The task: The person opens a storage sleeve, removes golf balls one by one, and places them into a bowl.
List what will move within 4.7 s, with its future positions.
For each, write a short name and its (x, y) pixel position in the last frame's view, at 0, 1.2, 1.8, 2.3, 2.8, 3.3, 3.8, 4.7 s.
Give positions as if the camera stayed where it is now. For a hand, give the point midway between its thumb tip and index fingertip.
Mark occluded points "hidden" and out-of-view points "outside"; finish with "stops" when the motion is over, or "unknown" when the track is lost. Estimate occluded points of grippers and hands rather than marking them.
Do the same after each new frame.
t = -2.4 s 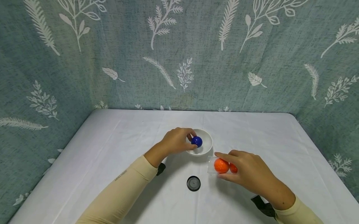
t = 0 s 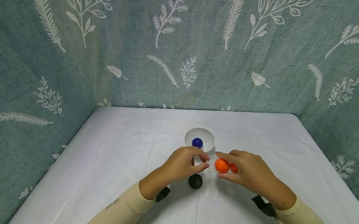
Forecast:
orange golf ball: (222, 166) (220, 165) (220, 165) (217, 164) (214, 163) (211, 162) (211, 161) (208, 159)
orange golf ball: (234, 168) (232, 168) (232, 168) (230, 167) (229, 165) (226, 163) stops

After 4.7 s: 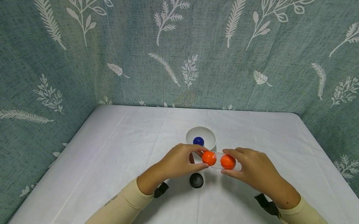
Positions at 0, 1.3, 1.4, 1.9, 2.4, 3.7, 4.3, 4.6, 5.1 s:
orange golf ball: (209, 158) (207, 139) (208, 141) (208, 142) stops
left hand: (204, 159) (202, 140) (203, 142) (202, 143) (202, 144) (204, 158) (205, 163) stops

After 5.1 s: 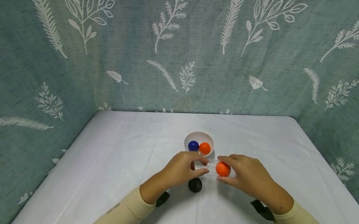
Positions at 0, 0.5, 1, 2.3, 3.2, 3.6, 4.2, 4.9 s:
orange golf ball: (223, 169) (220, 169) (216, 168) (210, 166) (208, 164) (205, 161) (202, 156) (198, 148)
left hand: (204, 168) (205, 169) (204, 167) (204, 167) (202, 165) (200, 162) (197, 157) (193, 149)

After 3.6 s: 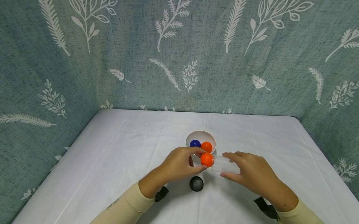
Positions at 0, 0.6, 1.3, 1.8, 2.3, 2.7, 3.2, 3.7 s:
orange golf ball: (207, 160) (204, 155) (200, 148) (201, 150) stops
clear plastic sleeve tube: (225, 165) (225, 166) (226, 165) (227, 164) (227, 164) (226, 164) (228, 156) (230, 151)
left hand: (201, 161) (198, 157) (195, 148) (195, 151) (196, 151) (196, 151) (191, 150) (189, 149)
right hand: (217, 165) (216, 166) (217, 164) (218, 164) (218, 164) (217, 164) (217, 155) (222, 149)

